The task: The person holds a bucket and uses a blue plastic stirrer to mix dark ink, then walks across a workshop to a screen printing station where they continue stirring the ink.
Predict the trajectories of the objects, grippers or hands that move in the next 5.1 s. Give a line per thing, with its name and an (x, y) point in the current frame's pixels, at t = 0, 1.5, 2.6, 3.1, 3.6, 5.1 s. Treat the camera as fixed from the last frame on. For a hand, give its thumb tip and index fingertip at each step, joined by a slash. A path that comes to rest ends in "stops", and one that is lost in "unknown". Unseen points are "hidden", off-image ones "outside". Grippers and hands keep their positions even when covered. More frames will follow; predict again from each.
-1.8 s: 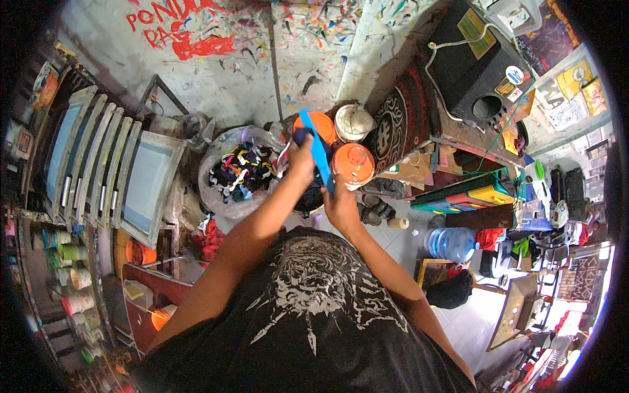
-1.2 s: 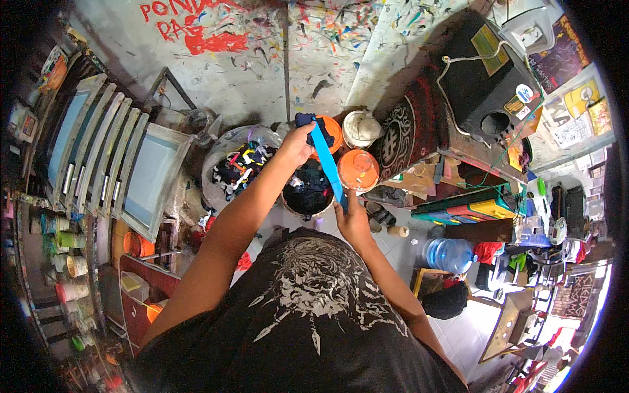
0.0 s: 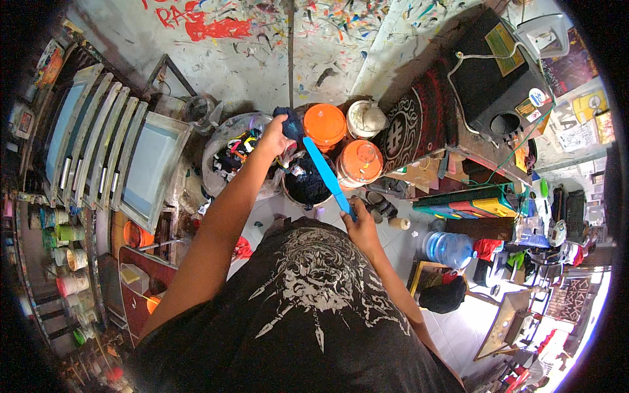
blue plastic stirrer: (328, 177) (344, 214) (321, 147) (273, 135) (275, 151) (286, 138)
black cloth rag: hidden hidden (219, 139) (258, 124) (267, 137) (219, 127)
left hand: (285, 115)/(292, 117) (227, 186)/(226, 185) (211, 139)/(212, 132) (248, 121)/(253, 117) (268, 129)/(267, 132) (225, 123)/(228, 124)
right hand: (343, 213)/(349, 204) (349, 233)/(351, 234) (336, 178)/(338, 171) (286, 161)/(291, 152) (289, 169)/(294, 161) (303, 164)/(304, 160)

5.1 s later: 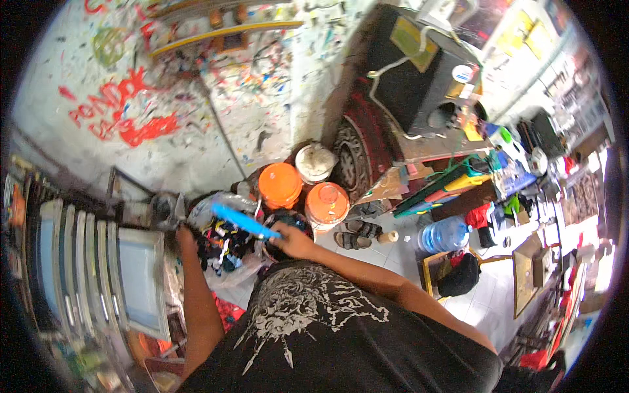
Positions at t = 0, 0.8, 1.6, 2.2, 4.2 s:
blue plastic stirrer: (248, 223) (231, 230) (273, 238) (287, 352) outside
black cloth rag: (187, 227) (237, 227) hidden hidden hidden
left hand: (190, 221)/(193, 221) (226, 226)/(233, 225) (232, 230)/(240, 221) (253, 390)/(249, 377) outside
right hand: (273, 241)/(272, 236) (250, 235)/(251, 249) (305, 248)/(308, 250) (313, 329)/(302, 319) outside

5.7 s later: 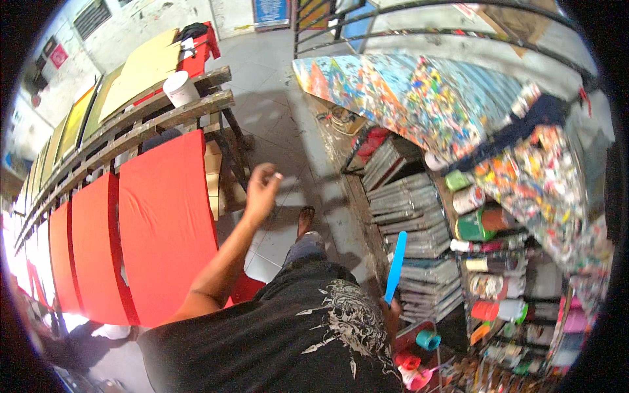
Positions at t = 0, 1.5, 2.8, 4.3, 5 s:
blue plastic stirrer: (395, 269) (273, 26) outside (98, 57) (58, 125)
white plastic ink tub: (183, 93) (172, 108) outside (106, 56) (84, 86)
round white ink-stained lid: (176, 82) (151, 100) outside (103, 51) (78, 85)
left hand: (278, 175)/(271, 167) (169, 111)/(148, 125) outside (101, 60)/(102, 62) (82, 89)/(80, 94)
right hand: (379, 300)/(381, 301) (281, 35)/(282, 36) outside (106, 51)/(104, 53) (63, 118)/(60, 120)

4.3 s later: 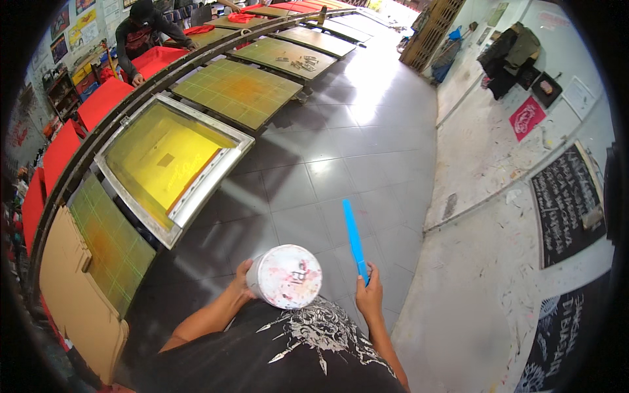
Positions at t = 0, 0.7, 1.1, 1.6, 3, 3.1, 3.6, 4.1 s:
blue plastic stirrer: (356, 243) (275, 97) (257, 89) stops
white plastic ink tub: (265, 278) (285, 179) (281, 110) (300, 63) (306, 77) (306, 77) (286, 80) (266, 91)
round white ink-stained lid: (290, 276) (290, 168) (295, 97) (309, 51) (313, 52) (316, 51) (304, 57) (306, 71)
left hand: (247, 259)/(280, 258) (263, 172)/(281, 165) (268, 105)/(275, 108) (305, 71)/(293, 67) (314, 76)/(300, 73) (310, 73)/(293, 74) (301, 81)/(271, 82) (281, 89)/(252, 94)
right hand: (360, 275)/(366, 266) (294, 110)/(293, 103) (282, 85)/(278, 79) (312, 60)/(300, 47) (317, 55)/(316, 55) (313, 54)/(310, 52) (308, 57)/(301, 57) (311, 68)/(310, 68)

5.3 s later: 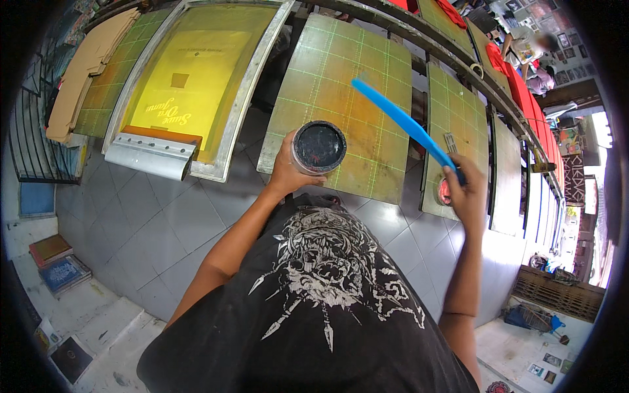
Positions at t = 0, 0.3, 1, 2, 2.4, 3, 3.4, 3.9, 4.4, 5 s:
blue plastic stirrer: (413, 129) (358, 137) (332, 130) (340, 125) (332, 140) (339, 132) (336, 137) (340, 134) (326, 139) (338, 135)
right hand: (442, 168)/(442, 158) (408, 153)/(405, 144) (339, 130)/(338, 123) (337, 125)/(338, 122) (336, 137)/(336, 129) (335, 145)/(335, 137) (339, 135)/(340, 130) (343, 121)/(345, 122) (326, 103)/(326, 127) (344, 101)/(343, 124)

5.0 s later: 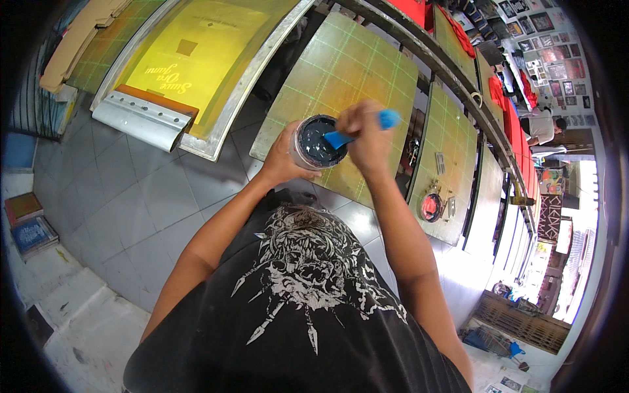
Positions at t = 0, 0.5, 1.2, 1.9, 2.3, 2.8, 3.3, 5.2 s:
blue plastic stirrer: (352, 133) (354, 128) (343, 137) (336, 131) (358, 119) (357, 125) (352, 130) (376, 124)
right hand: (362, 101)/(355, 124) (371, 91)/(355, 116) (353, 104)/(344, 115) (338, 96)/(334, 115) (374, 95)/(359, 111) (357, 117)/(354, 124) (356, 118)/(355, 124) (376, 115)/(374, 119)

